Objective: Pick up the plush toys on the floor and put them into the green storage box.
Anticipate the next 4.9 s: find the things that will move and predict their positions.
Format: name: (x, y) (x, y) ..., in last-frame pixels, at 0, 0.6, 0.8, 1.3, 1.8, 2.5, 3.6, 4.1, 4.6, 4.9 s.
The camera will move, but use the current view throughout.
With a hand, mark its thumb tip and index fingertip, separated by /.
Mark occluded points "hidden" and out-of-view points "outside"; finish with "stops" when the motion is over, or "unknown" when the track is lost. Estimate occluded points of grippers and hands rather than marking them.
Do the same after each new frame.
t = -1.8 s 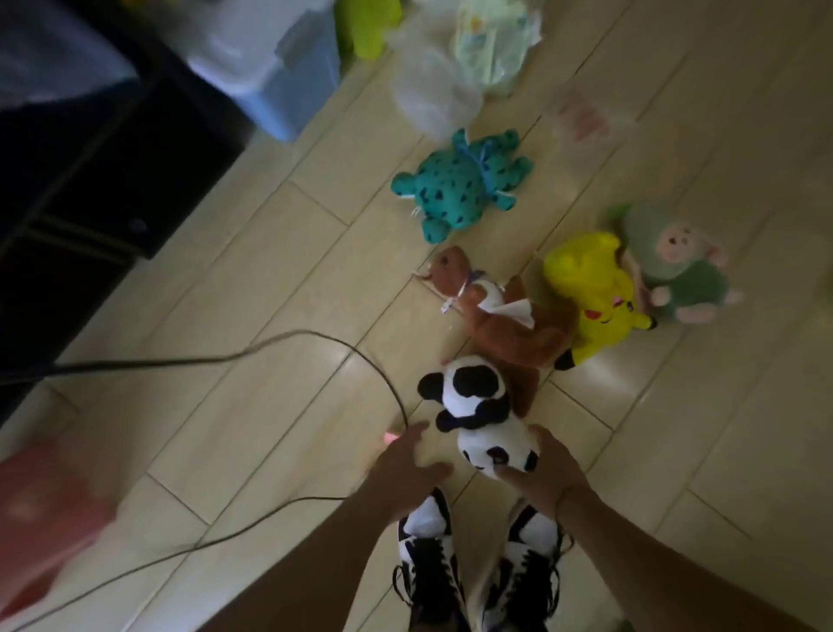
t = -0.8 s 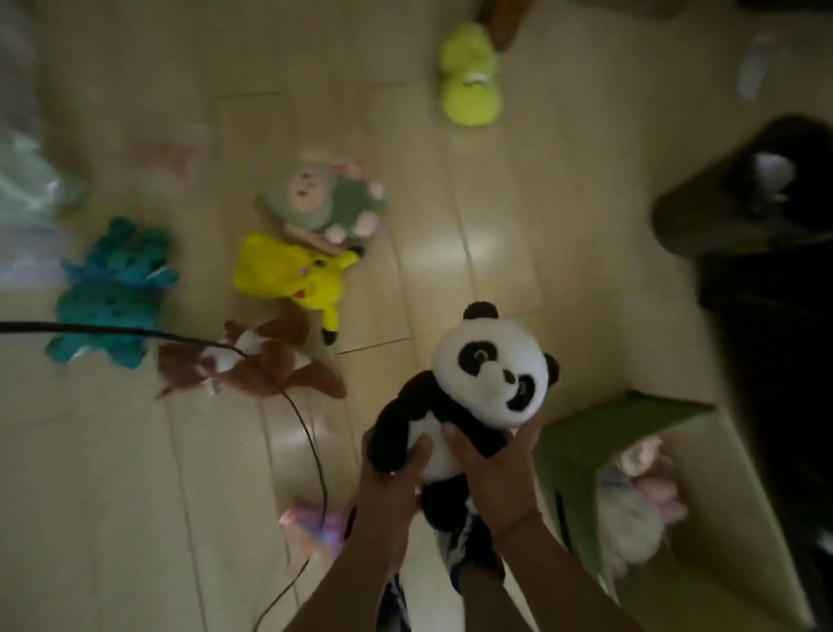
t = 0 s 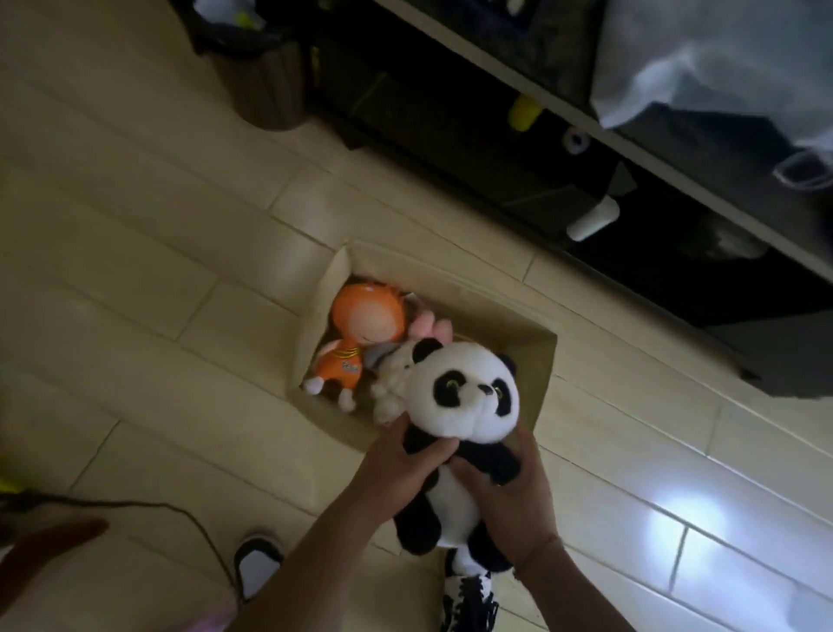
black and white panda plush: (458, 446) (481, 388) (479, 382) (476, 370) (476, 370) (476, 370) (476, 370) (476, 370) hidden hidden
brown kangaroo plush: outside outside outside outside outside outside (54, 476) (472, 387) (466, 402) (457, 396)
left hand: (458, 446)/(454, 415) (460, 419)/(456, 394) (441, 424)/(437, 392) (398, 386)/(385, 342) outside outside outside (375, 406)/(380, 367) (382, 439)/(376, 420) (387, 442)/(385, 419)
right hand: (449, 462)/(492, 410) (471, 423)/(480, 375) (453, 421)/(466, 375) (427, 417)/(443, 363) outside outside outside/(2, 437) (478, 362)/(483, 372) (469, 368)/(483, 373) (463, 354)/(493, 350)

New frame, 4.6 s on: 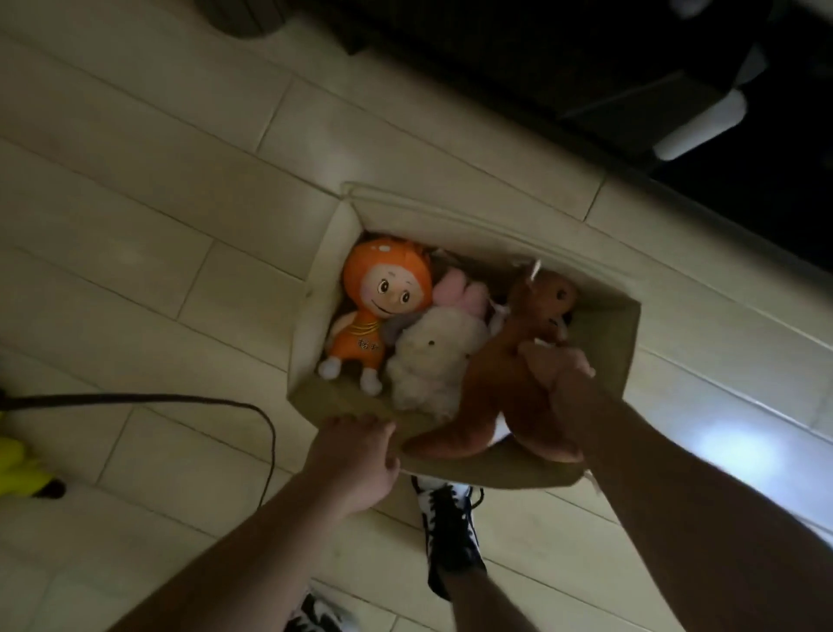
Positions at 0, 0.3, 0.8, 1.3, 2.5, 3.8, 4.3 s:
brown kangaroo plush: (510, 384) (498, 383) (492, 366) hidden hidden (523, 372) (523, 372)
green spotted frog plush: outside outside outside outside outside outside (393, 392)
left hand: (406, 449)/(400, 420) (412, 456)/(410, 421) (387, 439)/(362, 362) outside outside unknown
right hand: (515, 349)/(533, 350) (507, 335)/(547, 326) (461, 401)/(498, 347) outside/(31, 525) outside outside (392, 417)/(484, 362)

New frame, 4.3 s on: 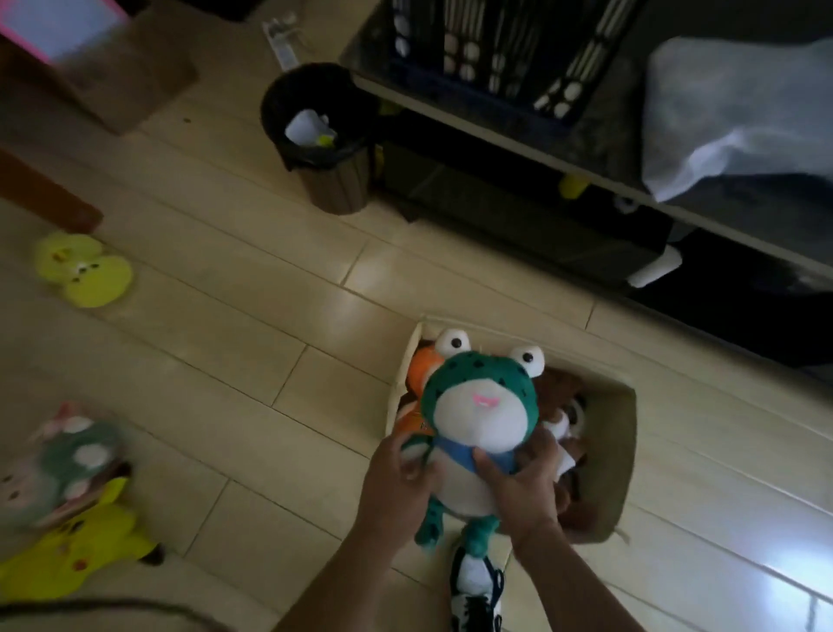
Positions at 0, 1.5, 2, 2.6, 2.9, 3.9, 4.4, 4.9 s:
green spotted frog plush: (471, 440) hidden hidden hidden (444, 396) stops
yellow Pikachu plush: (75, 550) (75, 550) (94, 546) (76, 561) (89, 547) (508, 406) hidden hidden
left hand: (443, 459)/(437, 431) outside outside outside outside (443, 427)/(430, 409) (317, 410)/(251, 402) outside
right hand: (476, 453)/(529, 420) outside (29, 550)/(85, 550) outside/(5, 480) outside/(12, 487) (477, 418)/(503, 377) unknown

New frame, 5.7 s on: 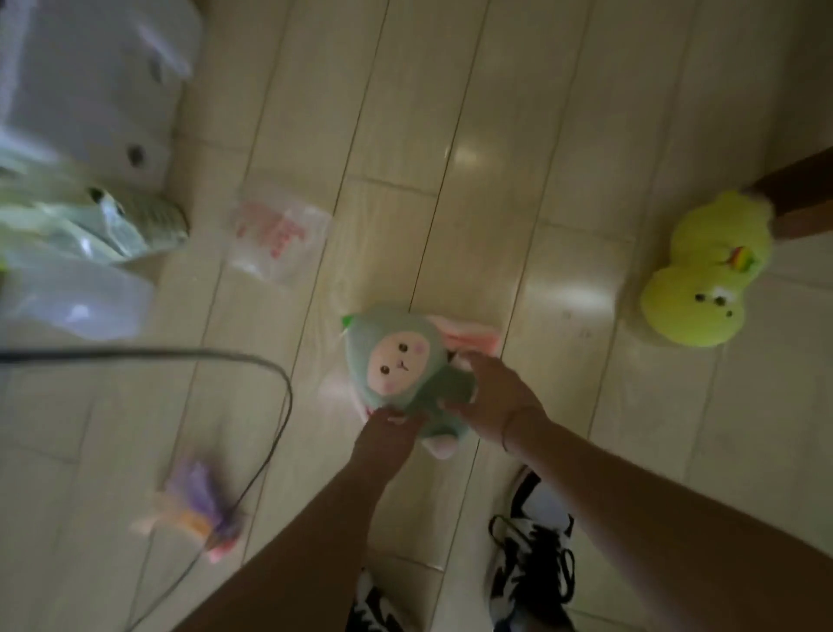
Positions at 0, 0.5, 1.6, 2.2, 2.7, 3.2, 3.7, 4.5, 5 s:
pale green bunny plush with pink face: (414, 375) (449, 391) outside outside outside outside outside hidden hidden
left hand: (424, 413)/(408, 413) (467, 425)/(452, 408) outside outside outside outside outside outside outside
right hand: (435, 396)/(452, 345) (481, 414)/(485, 395) outside outside outside outside outside outside outside

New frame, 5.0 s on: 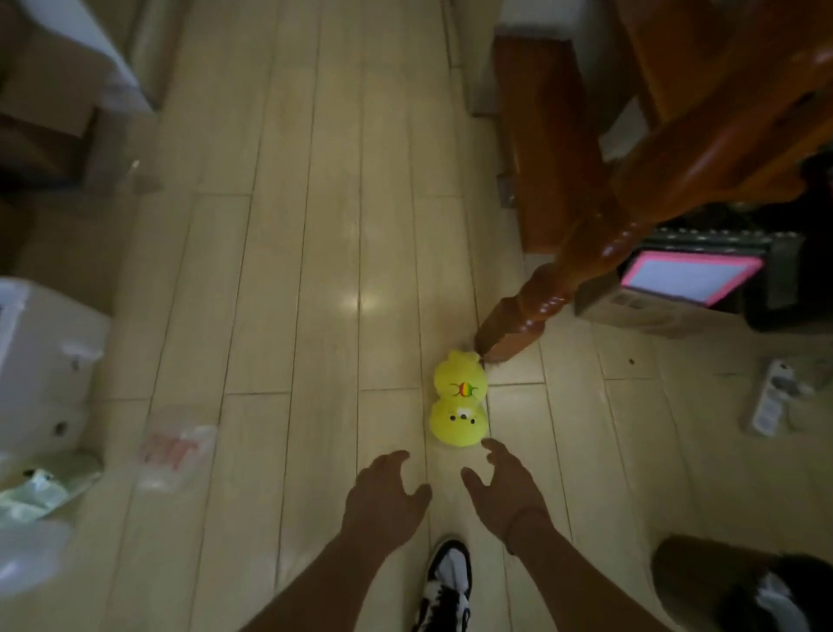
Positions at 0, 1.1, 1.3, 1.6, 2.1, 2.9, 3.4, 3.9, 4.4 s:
yellow bear plush: (459, 399) (409, 425) (354, 428) (182, 523) outside hidden hidden hidden hidden
left hand: (429, 480)/(407, 444) (404, 400)/(386, 388) (345, 446)/(336, 421) (127, 581)/(148, 550) unknown
right hand: (462, 469)/(484, 439) (411, 431)/(381, 390) (358, 440)/(307, 409) (105, 568)/(155, 491) unknown

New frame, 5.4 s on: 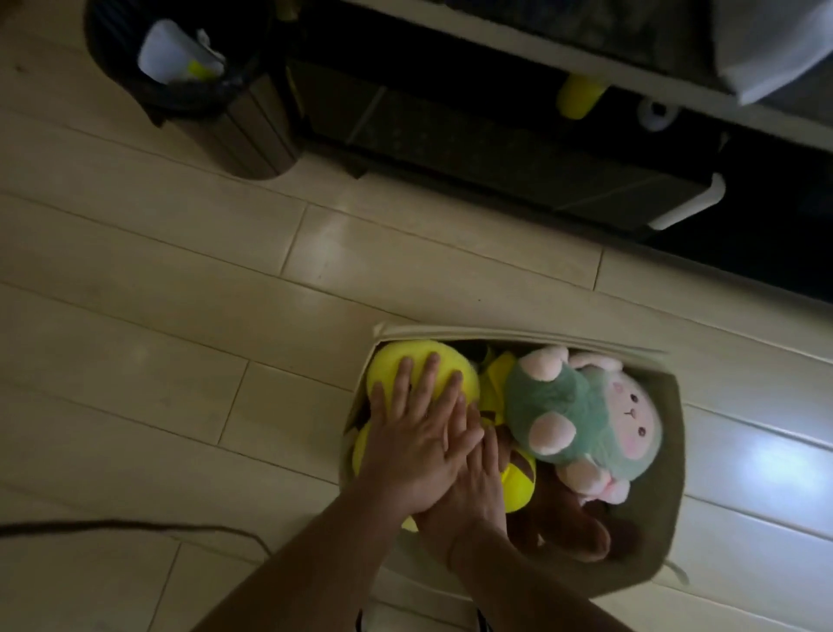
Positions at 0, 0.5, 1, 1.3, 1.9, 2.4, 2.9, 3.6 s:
purple and orange feather shuttlecock: outside outside outside outside outside outside outside (475, 627)
left hand: (477, 427)/(457, 373) (351, 454)/(323, 394) outside outside outside outside outside outside
right hand: (405, 478)/(436, 419) (360, 495)/(415, 389) outside outside outside outside outside outside

